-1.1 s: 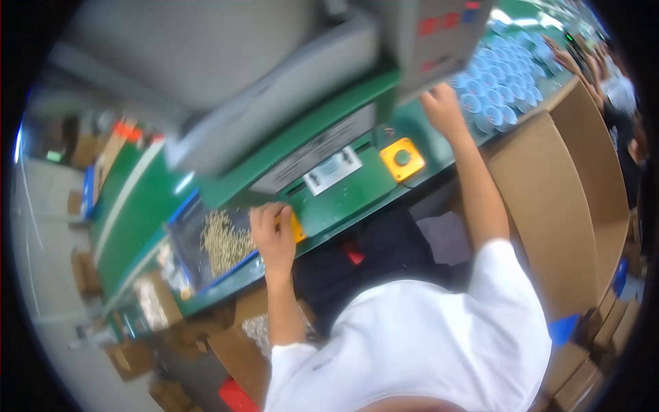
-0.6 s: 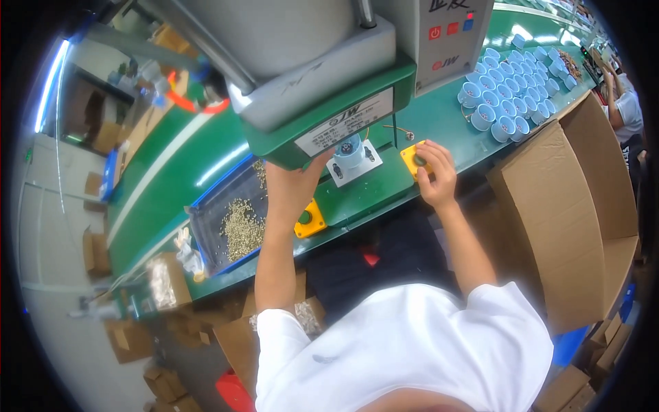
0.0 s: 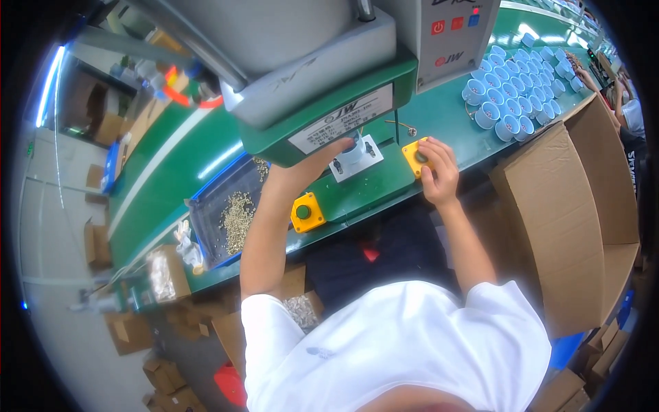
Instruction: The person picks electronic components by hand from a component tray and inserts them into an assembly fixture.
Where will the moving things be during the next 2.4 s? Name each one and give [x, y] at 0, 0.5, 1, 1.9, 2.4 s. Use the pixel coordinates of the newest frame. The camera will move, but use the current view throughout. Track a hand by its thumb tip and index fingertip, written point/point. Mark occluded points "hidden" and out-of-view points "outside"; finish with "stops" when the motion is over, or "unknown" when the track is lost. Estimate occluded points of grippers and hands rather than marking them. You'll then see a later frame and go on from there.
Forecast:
light blue plastic cup housing: [351, 150] hidden hidden [356, 158] [433, 101]
left hand: [348, 139]/[340, 130] [310, 221]/[306, 216] [268, 221]/[267, 217] [304, 190]/[304, 191] [287, 198]/[292, 204]
right hand: [425, 164]/[424, 147] [424, 169]/[424, 155] [428, 163]/[427, 147] [357, 169]/[371, 130] [399, 111]/[422, 82]

